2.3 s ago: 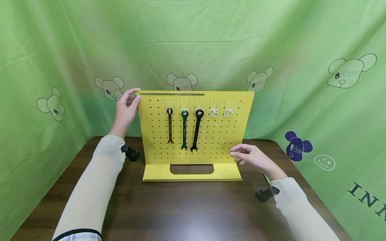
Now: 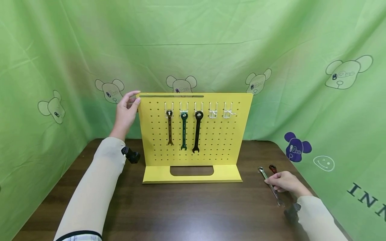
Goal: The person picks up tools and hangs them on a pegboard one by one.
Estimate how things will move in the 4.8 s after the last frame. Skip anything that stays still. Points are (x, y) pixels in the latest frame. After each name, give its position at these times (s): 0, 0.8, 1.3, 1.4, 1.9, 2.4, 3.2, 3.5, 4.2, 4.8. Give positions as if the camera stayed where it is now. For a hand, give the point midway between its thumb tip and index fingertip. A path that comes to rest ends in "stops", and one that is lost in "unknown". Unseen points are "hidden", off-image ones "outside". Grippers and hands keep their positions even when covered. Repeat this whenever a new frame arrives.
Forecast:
silver combination wrench: (270, 186) (270, 186) (268, 186) (268, 186) (266, 182) (259, 174) (242, 159) (234, 154) (222, 138) (219, 135)
right hand: (277, 184) (276, 184) (273, 184) (273, 184) (272, 179) (266, 171) (251, 157) (243, 151) (231, 135) (228, 132)

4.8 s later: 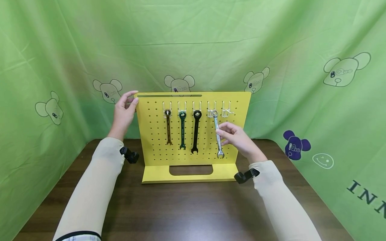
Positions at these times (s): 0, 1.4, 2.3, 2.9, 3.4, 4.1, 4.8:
silver combination wrench: (218, 135) (211, 130) stops
right hand: (227, 131) (221, 129) (229, 134) (239, 142) (256, 151) (278, 164) (290, 174)

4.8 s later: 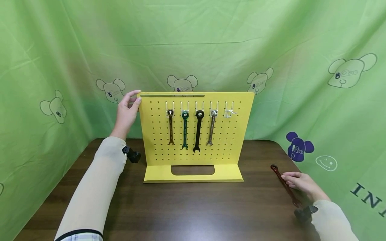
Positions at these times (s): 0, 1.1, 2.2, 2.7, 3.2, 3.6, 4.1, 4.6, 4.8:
red combination wrench: (286, 185) (286, 185) (286, 184) (287, 184) (284, 179) (279, 171) (264, 156) (249, 140) (245, 136)
right hand: (293, 176) (291, 180) (291, 179) (291, 178) (287, 175) (282, 166) (270, 150) (256, 136) (252, 133)

